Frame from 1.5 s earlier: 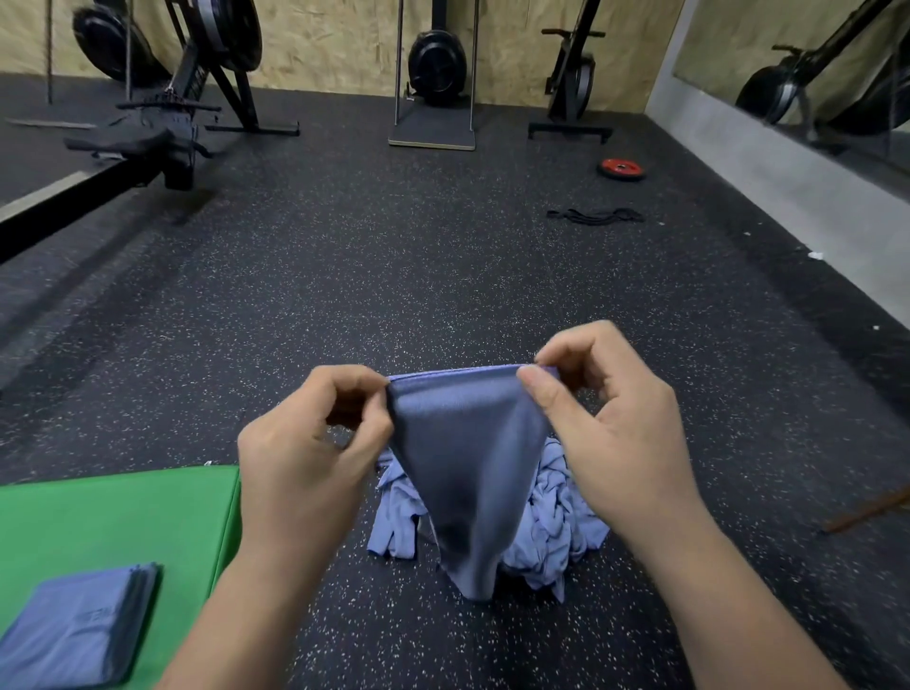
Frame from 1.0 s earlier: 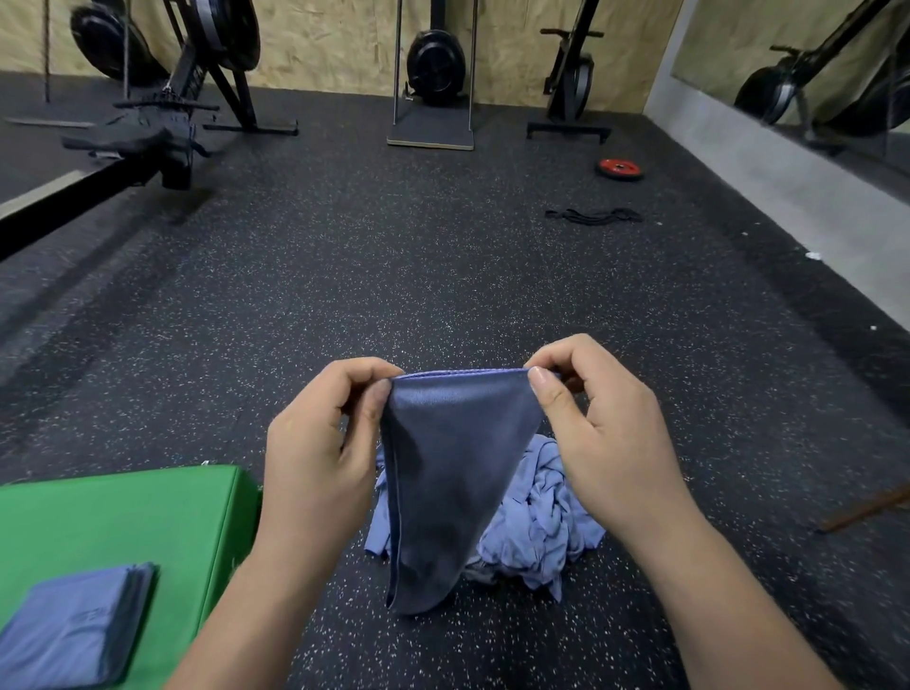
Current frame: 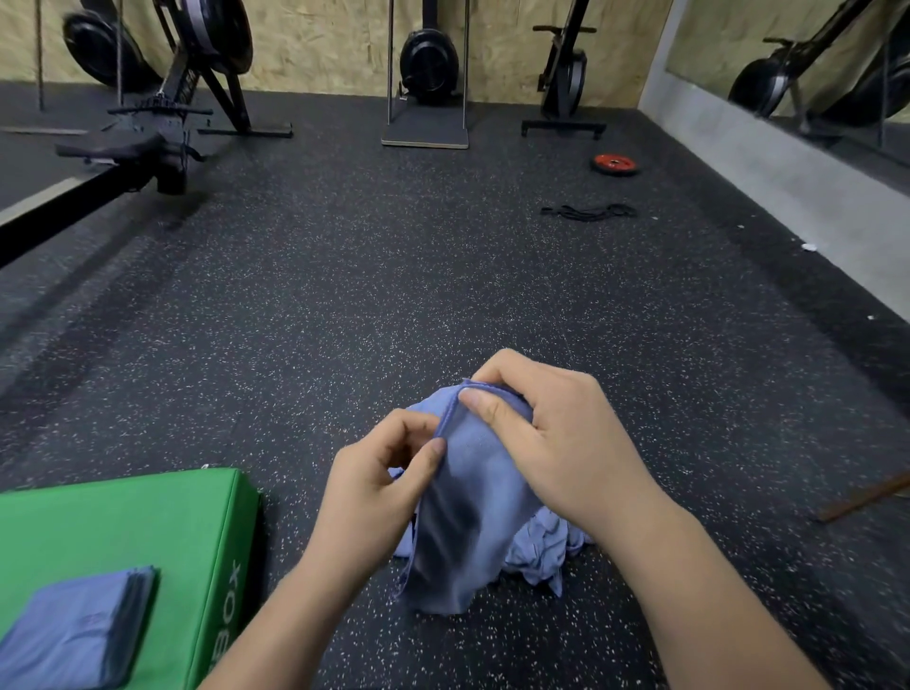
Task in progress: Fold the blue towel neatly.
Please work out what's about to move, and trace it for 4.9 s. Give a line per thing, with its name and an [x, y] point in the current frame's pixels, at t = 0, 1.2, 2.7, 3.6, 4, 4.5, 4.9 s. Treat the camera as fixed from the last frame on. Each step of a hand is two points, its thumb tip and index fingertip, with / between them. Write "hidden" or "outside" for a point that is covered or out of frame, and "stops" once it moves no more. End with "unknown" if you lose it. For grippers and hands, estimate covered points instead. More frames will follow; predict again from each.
blue towel: [466, 498] [463, 516] [454, 443] [446, 507] [471, 529] [465, 493] [476, 483]
left hand: [441, 445]/[442, 437] [446, 465]/[463, 458] [383, 449]/[392, 445] [434, 457]/[425, 455] [446, 469]/[441, 459] [400, 471]/[397, 462] [380, 481]/[372, 476]
right hand: [473, 392]/[485, 412] [471, 464]/[461, 427] [522, 413]/[526, 420] [470, 463]/[471, 406] [458, 472]/[474, 483] [505, 439]/[523, 449] [524, 432]/[536, 439]

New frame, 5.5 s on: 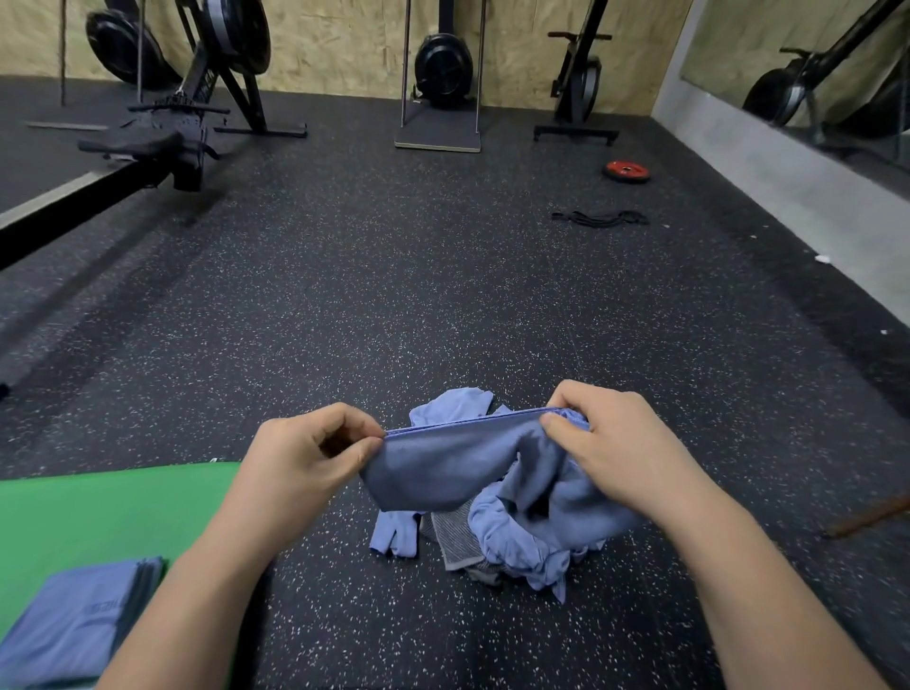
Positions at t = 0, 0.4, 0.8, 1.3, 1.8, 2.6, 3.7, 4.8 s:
blue towel: [491, 462] [484, 453] [481, 526] [440, 534] [434, 523] [464, 506] [471, 472] [507, 470]
left hand: [373, 448]/[377, 442] [363, 427]/[370, 421] [409, 438]/[402, 427] [431, 461]/[412, 404] [447, 468]/[441, 416] [454, 471]/[443, 437] [422, 456]/[400, 449] [426, 465]/[431, 458]
right hand: [551, 419]/[563, 429] [552, 412]/[562, 425] [514, 427]/[520, 423] [473, 465]/[454, 452] [463, 466]/[458, 459] [463, 433]/[478, 442] [507, 419]/[504, 419] [531, 405]/[524, 409]

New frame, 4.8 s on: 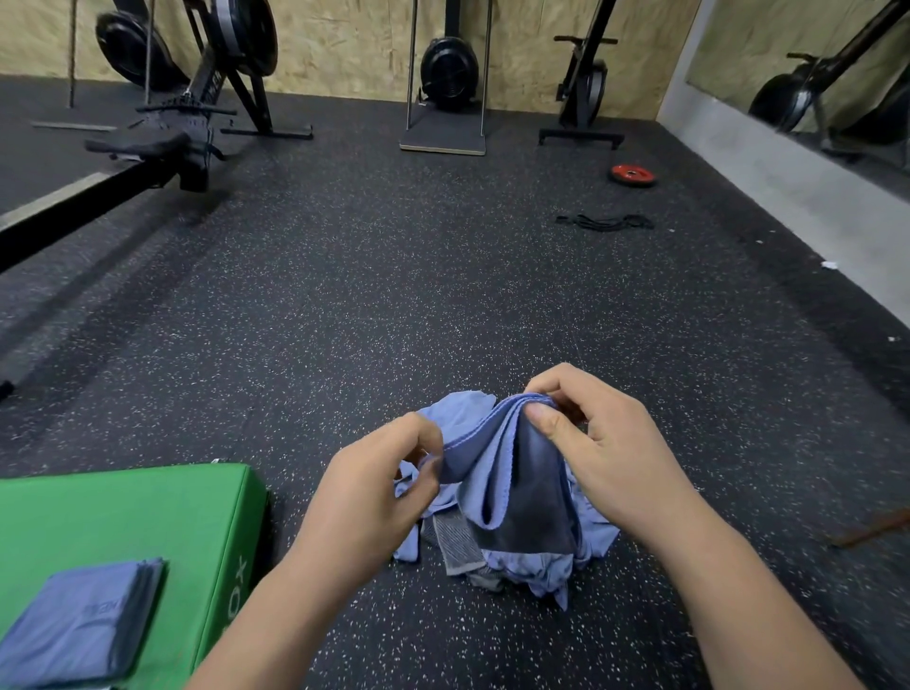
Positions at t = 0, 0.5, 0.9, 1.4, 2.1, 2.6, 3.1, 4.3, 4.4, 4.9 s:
blue towel: [512, 477] [512, 479] [493, 484] [464, 487] [471, 485] [450, 517] [476, 531] [497, 442] [492, 444] [487, 456]
left hand: [429, 470]/[435, 464] [512, 488]/[475, 489] [422, 461]/[425, 470] [404, 467]/[435, 473] [408, 440]/[412, 424] [458, 483]/[460, 475] [462, 493]/[458, 454] [344, 435]/[344, 419] [339, 439]/[343, 420] [378, 435]/[365, 454]
right hand: [537, 411]/[530, 414] [523, 417]/[520, 418] [527, 419]/[527, 423] [529, 424]/[536, 434] [528, 424]/[533, 434] [452, 516]/[455, 472] [452, 456]/[487, 483] [615, 360]/[614, 381] [607, 364]/[610, 388] [570, 387]/[572, 401]

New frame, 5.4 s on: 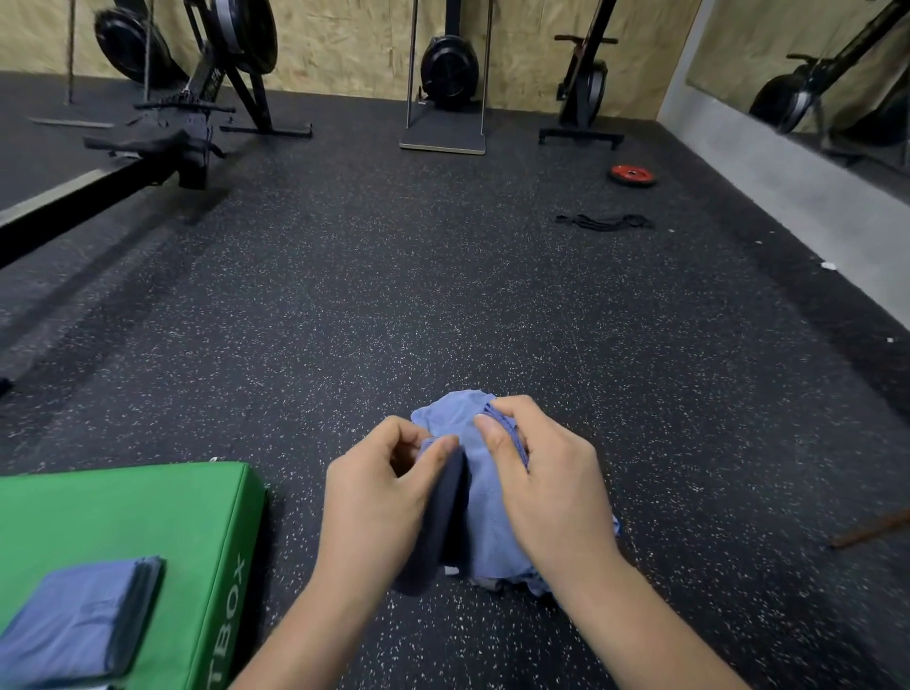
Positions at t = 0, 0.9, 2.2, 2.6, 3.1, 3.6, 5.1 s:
blue towel: [466, 505] [427, 491] [505, 457] [524, 435] [524, 433] [554, 432] [406, 462]
left hand: [447, 442]/[430, 460] [438, 433]/[435, 424] [426, 443]/[404, 433] [537, 516]/[501, 513] [460, 497]/[474, 487] [452, 499]/[466, 458] [343, 419]/[333, 420]
right hand: [486, 420]/[494, 419] [467, 450]/[432, 445] [525, 391]/[533, 407] [556, 371]/[564, 394] [574, 363]/[581, 389] [593, 359]/[596, 383] [426, 438]/[423, 420]

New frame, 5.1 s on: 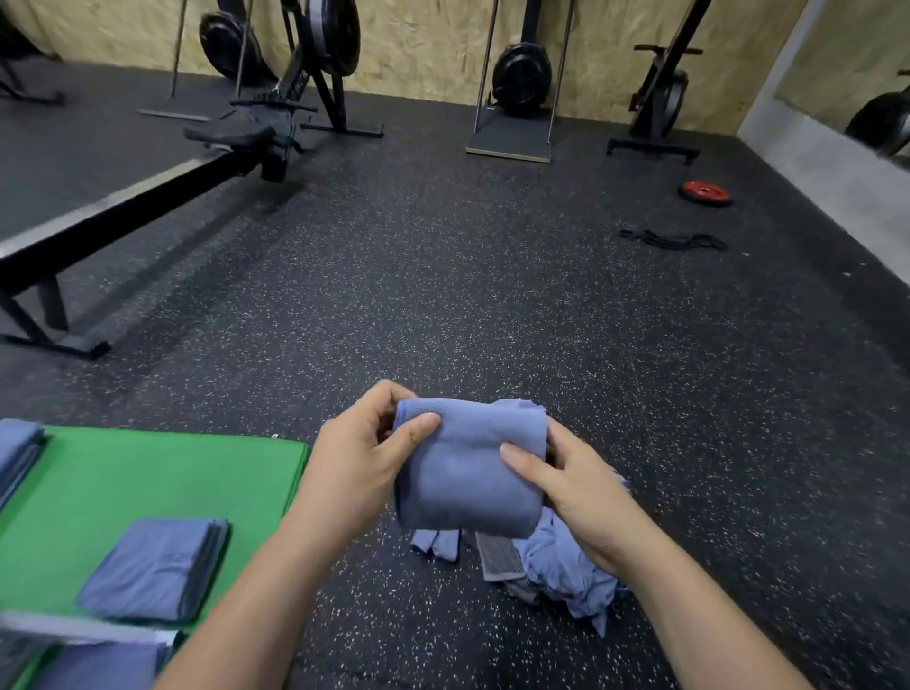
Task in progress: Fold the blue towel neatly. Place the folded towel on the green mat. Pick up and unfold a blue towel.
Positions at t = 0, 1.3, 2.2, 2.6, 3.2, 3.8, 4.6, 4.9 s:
blue towel: [471, 465] outside outside outside hidden hidden hidden hidden
blue towel: hidden [461, 497] [461, 497] [461, 497] [461, 497] [471, 494] [534, 465] [544, 483]
left hand: [429, 418]/[419, 418] outside [286, 563]/[291, 554] [402, 551]/[407, 548] [406, 559]/[417, 539] [469, 483]/[462, 477] [469, 456]/[471, 455] [463, 446]/[477, 444]
right hand: [505, 446]/[500, 428] outside/[125, 689] [366, 579]/[360, 578] [518, 559]/[515, 561] [521, 570]/[517, 565] [463, 506]/[466, 505] [596, 438]/[605, 456] [657, 482]/[658, 487]

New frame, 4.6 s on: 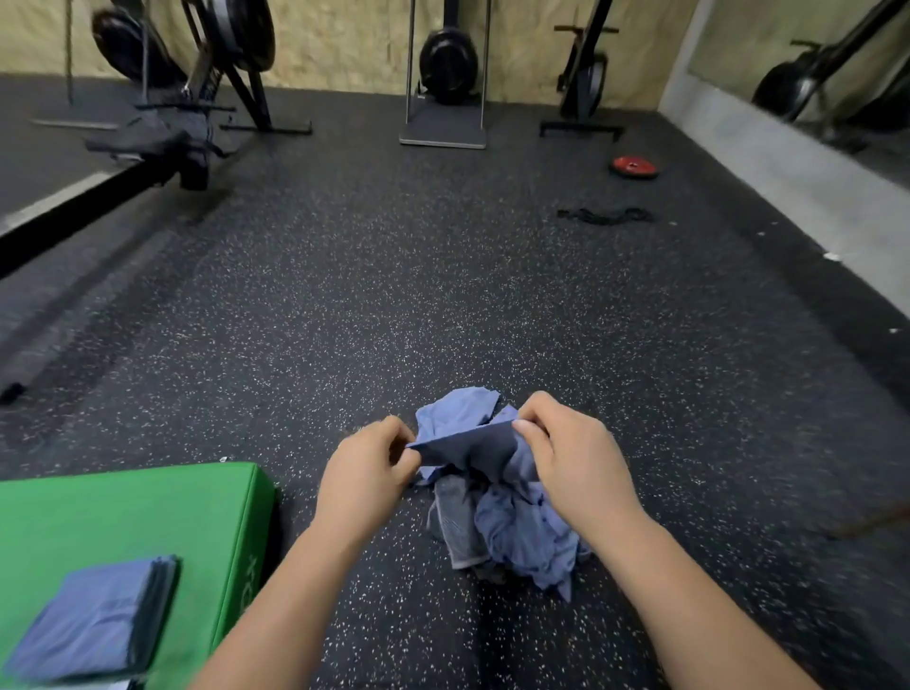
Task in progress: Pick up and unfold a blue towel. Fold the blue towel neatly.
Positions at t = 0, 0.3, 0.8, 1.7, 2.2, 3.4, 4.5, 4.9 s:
blue towel: [476, 452] [486, 469] [469, 434] [451, 503] [453, 494] [453, 513] [464, 513] [453, 469]
left hand: [408, 454]/[410, 453] [396, 446]/[409, 442] [359, 385]/[371, 387] [335, 366]/[342, 375] [353, 376]/[356, 404] [449, 418]/[458, 420] [458, 426]/[466, 427] [398, 381]/[407, 386]
right hand: [524, 420]/[532, 437] [583, 453]/[584, 458] [593, 409]/[598, 426] [573, 366]/[562, 383] [566, 385]/[564, 395] [494, 440]/[492, 430] [479, 446]/[503, 443] [520, 418]/[535, 428]

